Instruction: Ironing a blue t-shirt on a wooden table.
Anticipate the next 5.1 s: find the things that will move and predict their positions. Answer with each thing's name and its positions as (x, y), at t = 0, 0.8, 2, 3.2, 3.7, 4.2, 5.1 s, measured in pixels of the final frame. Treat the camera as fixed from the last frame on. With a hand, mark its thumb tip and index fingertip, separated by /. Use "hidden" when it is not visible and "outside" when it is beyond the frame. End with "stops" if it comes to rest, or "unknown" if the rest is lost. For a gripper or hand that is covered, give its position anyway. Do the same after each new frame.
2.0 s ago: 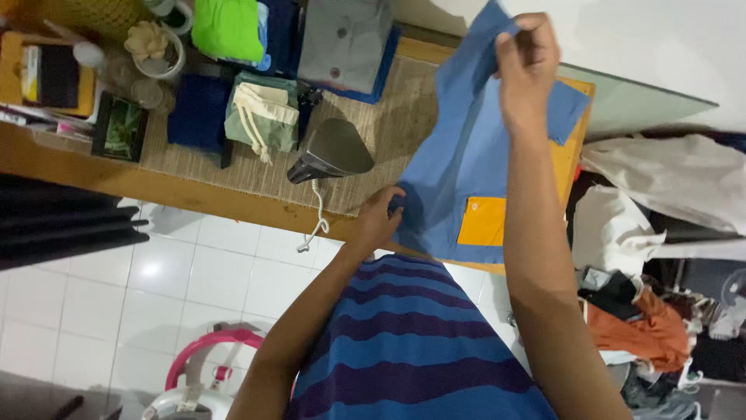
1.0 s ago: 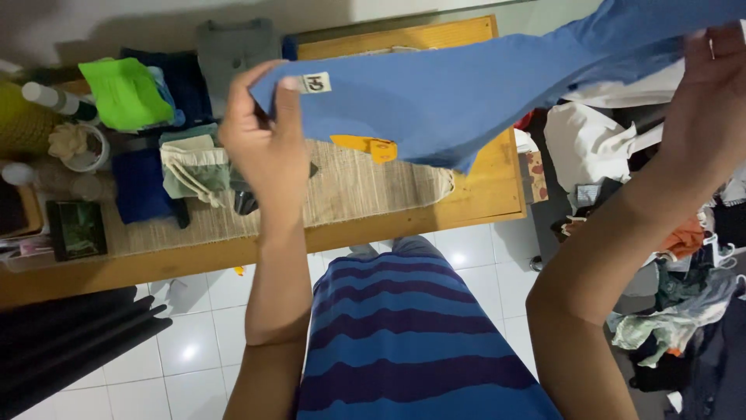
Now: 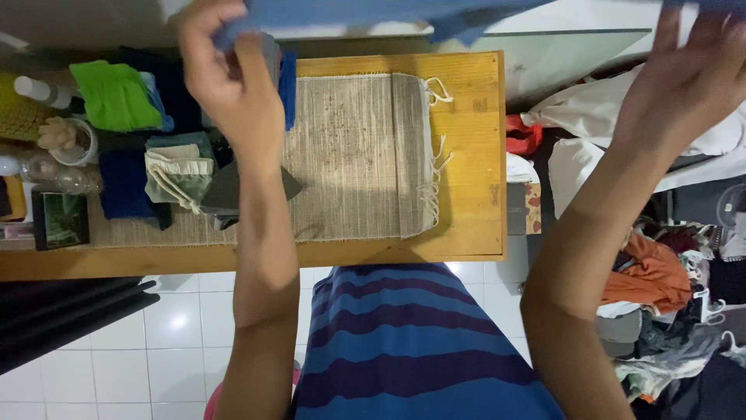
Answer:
blue t-shirt: (449, 12) (401, 100) (392, 103) (389, 103) (389, 104) (394, 106) (395, 105)
left hand: (246, 35)/(240, 21) (315, 159)/(314, 150) (320, 156)/(316, 150) (317, 151)/(315, 144) (314, 149)/(312, 142) (316, 149)/(314, 141) (311, 154)/(310, 147)
right hand: (732, 48)/(737, 17) (525, 176)/(530, 177) (421, 198)/(430, 176) (432, 180)/(439, 159) (447, 176)/(442, 167) (462, 174)/(496, 151) (484, 179)/(492, 165)

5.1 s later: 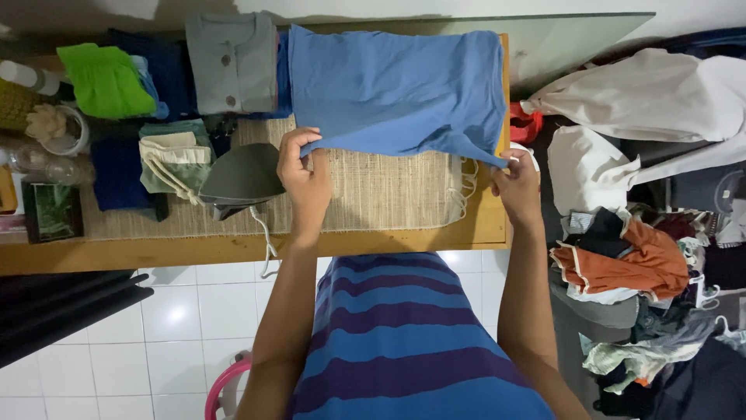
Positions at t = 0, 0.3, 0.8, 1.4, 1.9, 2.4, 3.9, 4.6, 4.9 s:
blue t-shirt: (402, 93) (400, 92) (401, 91) (437, 12) outside (415, 96) (411, 162) stops
left hand: (317, 146)/(316, 139) (321, 147)/(318, 140) (321, 146)/(319, 136) (275, 4)/outside outside (300, 133)/(300, 121) (355, 246)/(356, 240) (357, 250)/(355, 247) (358, 249)/(355, 247)
right hand: (493, 168)/(501, 154) (493, 158)/(494, 145) (490, 160)/(483, 161) outside outside (617, 142)/(612, 114) (489, 261)/(487, 257) (461, 268)/(458, 256) (448, 269)/(450, 262)

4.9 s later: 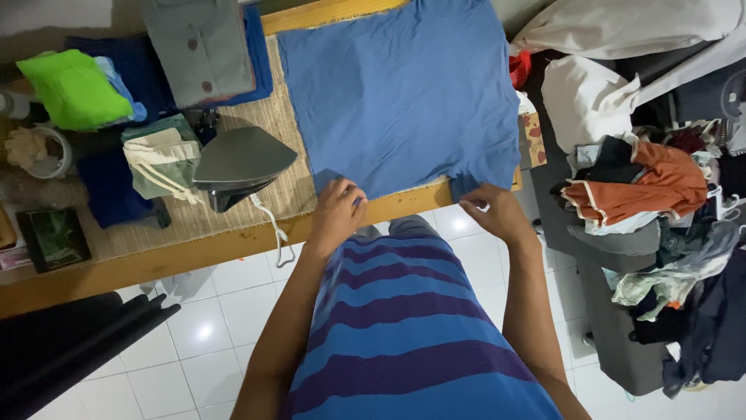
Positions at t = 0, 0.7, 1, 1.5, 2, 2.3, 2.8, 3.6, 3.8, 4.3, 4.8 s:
blue t-shirt: (406, 99) (407, 85) (409, 78) (398, 77) (400, 64) (399, 68) (403, 69) (408, 70) (405, 77) (407, 87) (406, 91)
left hand: (366, 201)/(362, 200) (321, 78)/(311, 62) (296, 42)/(283, 19) (291, 25)/(289, 17) (279, 17)/outside (341, 77)/(335, 53) (371, 123)/(360, 94) (369, 122)/(359, 96) (366, 118)/(356, 95) (365, 111)/(358, 93) (363, 109)/(357, 92)
right hand: (462, 206)/(463, 199) (457, 45)/(455, 38) (410, 22)/(404, 13) (359, 19)/(350, 6) (345, 11)/outside (372, 39)/(359, 14) (400, 93)/(405, 59) (370, 79)/(358, 50) (406, 56)/(403, 24) (478, 22)/(492, 7) (481, 1)/(465, 18)

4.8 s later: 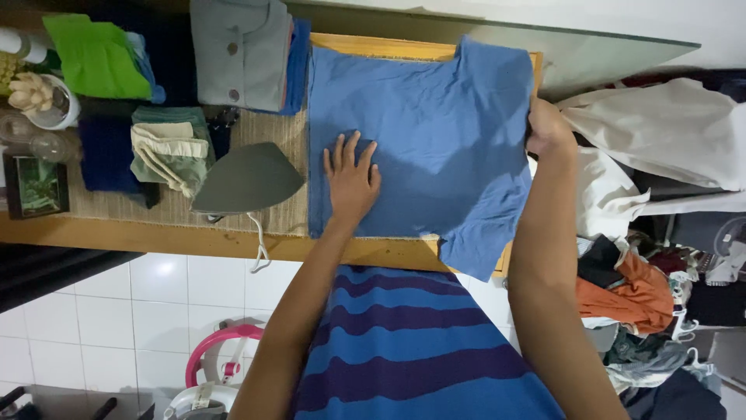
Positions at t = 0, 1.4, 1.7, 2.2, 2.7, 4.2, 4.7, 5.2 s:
left hand: (373, 163)/(372, 144) (374, 165)/(373, 143) (374, 165)/(374, 144) (376, 168)/(375, 144) (356, 189)/(349, 161) (473, 77)/(476, 53) (488, 52)/(486, 40) (489, 31)/(490, 5)
right hand: (524, 89)/(503, 97) (479, 93)/(485, 83) (477, 94)/(480, 91) (488, 97)/(492, 93) (531, 98)/(499, 113) (526, 90)/(526, 90) (525, 89)/(523, 91) (533, 101)/(547, 93)

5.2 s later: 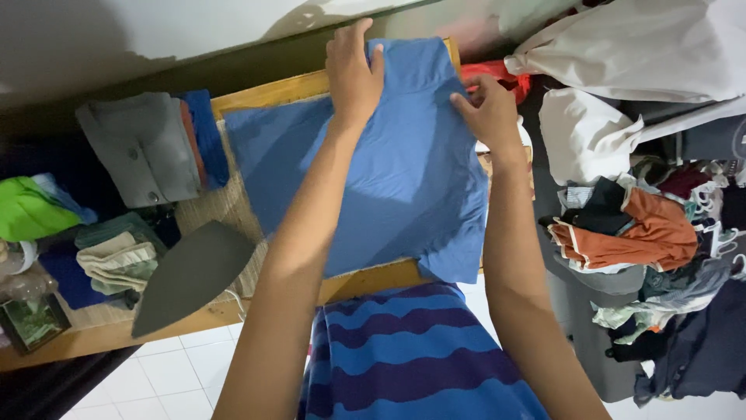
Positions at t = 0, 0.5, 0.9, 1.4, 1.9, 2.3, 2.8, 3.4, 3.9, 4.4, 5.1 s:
blue t-shirt: (371, 177) (365, 176) (360, 178) (360, 195) (360, 194) (351, 197) (356, 196) (356, 201) (362, 193) (359, 201) (364, 172)
left hand: (378, 48)/(368, 25) (355, 212)/(353, 192) (337, 245)/(322, 216) (287, 285)/(273, 269) (299, 283)/(277, 273) (284, 277)/(277, 278) (280, 280)/(270, 280) (279, 286)/(272, 284) (280, 285)/(272, 281) (299, 278)/(290, 268) (246, 123)/(235, 92)
right hand: (453, 98)/(467, 85) (448, 144)/(451, 126) (383, 225)/(386, 194) (397, 269)/(391, 255) (411, 273)/(403, 256) (415, 279)/(400, 264) (412, 297)/(398, 277) (431, 311)/(420, 307) (464, 262)/(477, 249) (444, 250)/(443, 237) (328, 118)/(310, 101)

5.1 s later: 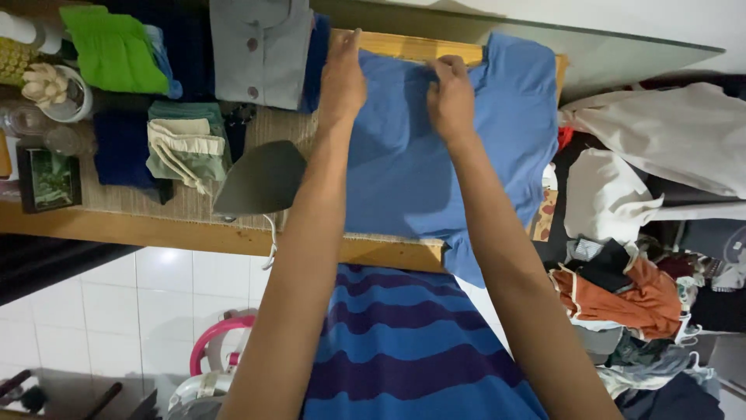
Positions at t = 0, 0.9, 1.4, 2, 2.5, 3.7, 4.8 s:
left hand: (349, 63)/(354, 28) (366, 79)/(364, 51) (364, 208)/(363, 188) (336, 218)/(323, 201) (331, 228)/(325, 211) (369, 157)/(345, 130) (376, 81)/(360, 50)
right hand: (436, 84)/(429, 61) (406, 107)/(400, 84) (380, 139)/(362, 123) (343, 136)/(324, 135) (338, 135)/(329, 127) (381, 137)/(378, 108) (390, 119)/(392, 85)

